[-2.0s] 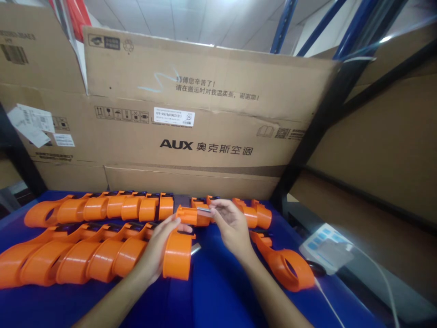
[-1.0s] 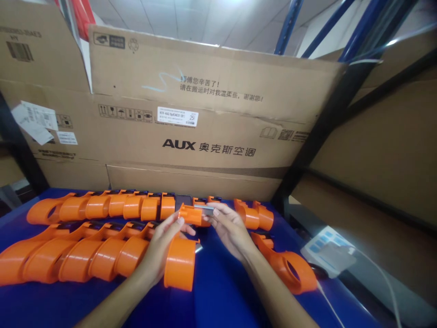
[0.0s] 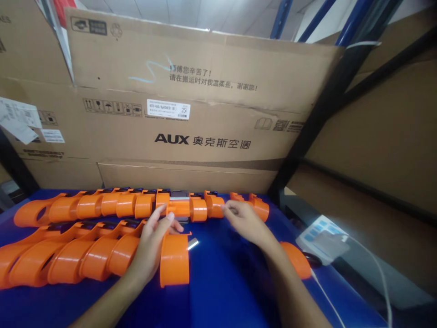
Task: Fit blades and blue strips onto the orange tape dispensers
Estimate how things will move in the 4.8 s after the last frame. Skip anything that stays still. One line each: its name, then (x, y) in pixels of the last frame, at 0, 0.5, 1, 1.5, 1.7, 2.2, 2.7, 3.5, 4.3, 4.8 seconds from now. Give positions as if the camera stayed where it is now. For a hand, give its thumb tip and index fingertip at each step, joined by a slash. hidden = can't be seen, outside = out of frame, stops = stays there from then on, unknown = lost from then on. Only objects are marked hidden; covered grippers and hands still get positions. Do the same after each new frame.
orange tape dispenser: (175, 250) (163, 246) (166, 246) (167, 246) (170, 245) (186, 259) (185, 266) (175, 262) (180, 261) (181, 263)
metal blade: (179, 199) (171, 195) (172, 196) (174, 197) (175, 198) (186, 208) (189, 212) (183, 208) stops
black roller: hidden hidden hidden (188, 233) (196, 219) (195, 213) (190, 217) (183, 214) stops
left hand: (173, 212)/(172, 206) (164, 208)/(164, 221) (167, 208)/(167, 209) (168, 208)/(167, 206) (170, 210)/(168, 206) (185, 224)/(182, 211) (186, 226)/(185, 215) (182, 221)/(178, 218) (183, 219)/(179, 213) (184, 220)/(180, 212)
right hand: (222, 205)/(226, 217) (232, 236)/(230, 234) (185, 236)/(179, 221) (190, 235)/(192, 234) (196, 223)/(198, 224) (202, 218)/(197, 207) (201, 220)/(195, 205) (217, 247)/(220, 238) (196, 218)/(196, 214) (196, 225)/(198, 230)

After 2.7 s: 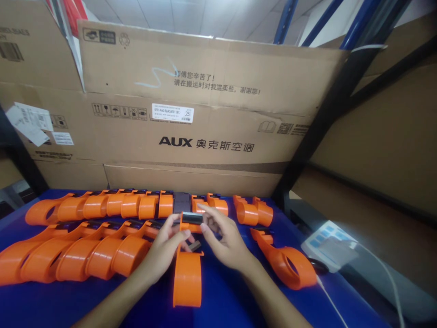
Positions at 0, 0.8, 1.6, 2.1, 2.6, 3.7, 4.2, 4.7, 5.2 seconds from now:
orange tape dispenser: (188, 268) (178, 264) (182, 263) (184, 265) (182, 267) (178, 259) (180, 264) (181, 258) (189, 252)
metal blade: (192, 214) (186, 211) (183, 212) (184, 212) (183, 211) hidden hidden hidden hidden
black roller: (193, 220) (186, 216) (183, 217) (185, 218) (183, 216) hidden hidden hidden hidden
small blue side clip: hidden hidden (200, 217) (197, 220) (194, 218) (173, 216) (178, 220) stops
translucent blue strip: hidden hidden hidden hidden hidden hidden (200, 239) (197, 221) (198, 216)
left hand: (189, 228)/(188, 217) (184, 223)/(181, 220) (185, 221)/(182, 215) (187, 223)/(183, 215) (189, 223)/(184, 207) (175, 211)/(185, 217) (180, 215)/(187, 217) (178, 214)/(186, 217) (180, 216)/(181, 209)
right hand: (204, 223)/(198, 208) (219, 251)/(222, 242) (199, 220)/(199, 216) (199, 227)/(201, 232) (206, 217)/(205, 216) (197, 239)/(204, 250) (204, 241)/(211, 248) (203, 215)/(207, 227) (203, 217)/(202, 216)

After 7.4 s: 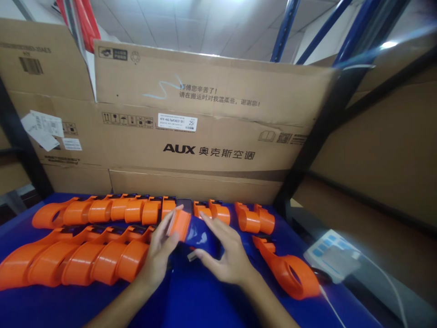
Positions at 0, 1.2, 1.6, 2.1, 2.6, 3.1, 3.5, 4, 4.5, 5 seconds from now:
orange tape dispenser: (182, 228) (242, 199) (237, 207) (234, 216) stops
orange tape dispenser: (249, 220) (249, 220) (249, 220) (249, 220) (253, 217) (250, 196) (181, 232) (157, 236) (163, 238) (171, 245)
right hand: (199, 247)/(199, 214) (239, 201)/(251, 192) (235, 205)/(244, 197) (251, 213)/(250, 202) (246, 220)/(250, 212) (247, 205)/(255, 202) (194, 255)/(201, 238) (165, 273)/(163, 261) (190, 251)/(187, 247) (201, 253)/(195, 255)

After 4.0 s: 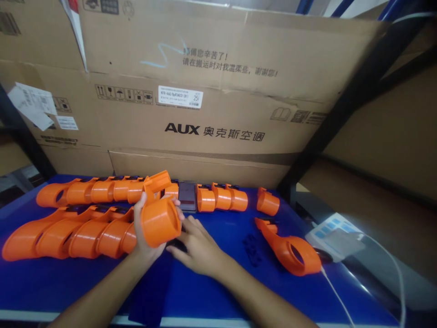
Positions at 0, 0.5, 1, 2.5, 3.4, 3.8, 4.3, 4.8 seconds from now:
orange tape dispenser: (160, 216) (166, 217) (174, 224) (189, 242) (174, 229) (177, 234) (194, 249) (192, 251)
metal blade: hidden hidden (193, 234) (208, 198) (175, 187) (180, 189) (196, 200) (196, 202)
black roller: hidden hidden hidden hidden (194, 225) (202, 212) (199, 204) (198, 207)
left hand: (145, 193)/(168, 197) (154, 191)/(173, 198) (167, 194)/(184, 208) (190, 206)/(193, 219) (169, 195)/(178, 214) (175, 199)/(187, 214) (195, 213)/(196, 206) (196, 214)/(198, 210)
right hand: (169, 250)/(167, 238) (193, 230)/(191, 226) (204, 232)/(198, 234) (211, 199)/(207, 194) (198, 231)/(189, 224) (206, 218)/(204, 215) (209, 208)/(204, 200) (204, 212)/(200, 202)

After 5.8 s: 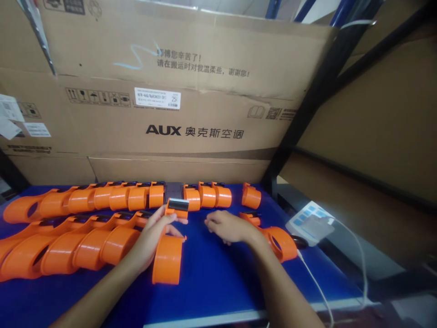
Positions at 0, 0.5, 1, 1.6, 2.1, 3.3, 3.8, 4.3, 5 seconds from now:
small blue side clip: hidden hidden hidden (197, 205) hidden hidden hidden (192, 223) (188, 210)
left hand: (177, 213)/(179, 209) (177, 212)/(175, 207) (181, 214)/(176, 206) (181, 213)/(176, 204) (180, 214)/(175, 206) (177, 212)/(172, 203) (177, 211)/(172, 204) (179, 212)/(174, 205) (179, 211)/(176, 205)
right hand: (207, 222)/(211, 232) (195, 237)/(198, 230) (193, 246)/(194, 237) (199, 199)/(201, 197) (194, 208)/(192, 214) (214, 284)/(215, 273) (199, 242)/(198, 233) (195, 217)/(200, 216) (187, 213)/(194, 214)

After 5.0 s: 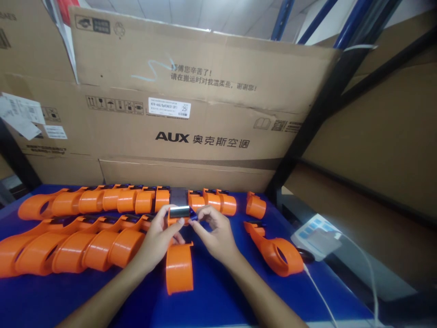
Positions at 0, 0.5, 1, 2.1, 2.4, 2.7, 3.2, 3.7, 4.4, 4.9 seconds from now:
orange tape dispenser: (179, 259) (179, 260) (178, 266) (168, 242) (170, 243) (169, 241) (170, 240) (175, 244) (189, 235) (192, 234)
small blue side clip: (194, 217) (193, 218) (194, 217) (160, 197) (161, 198) (161, 198) (162, 198) (170, 204) (176, 210) (176, 210)
translucent blue strip: hidden hidden hidden hidden hidden (174, 247) (194, 216) (193, 206) (192, 211) (193, 211)
left hand: (185, 217)/(181, 211) (186, 219)/(182, 211) (187, 220)/(181, 202) (159, 200)/(178, 203) (161, 202)/(180, 205) (161, 200)/(178, 202) (162, 200)/(180, 207) (172, 205)/(182, 208) (178, 213)/(171, 197) (179, 214)/(172, 199)
right hand: (193, 219)/(200, 221) (193, 222)/(200, 229) (201, 214)/(198, 210) unknown

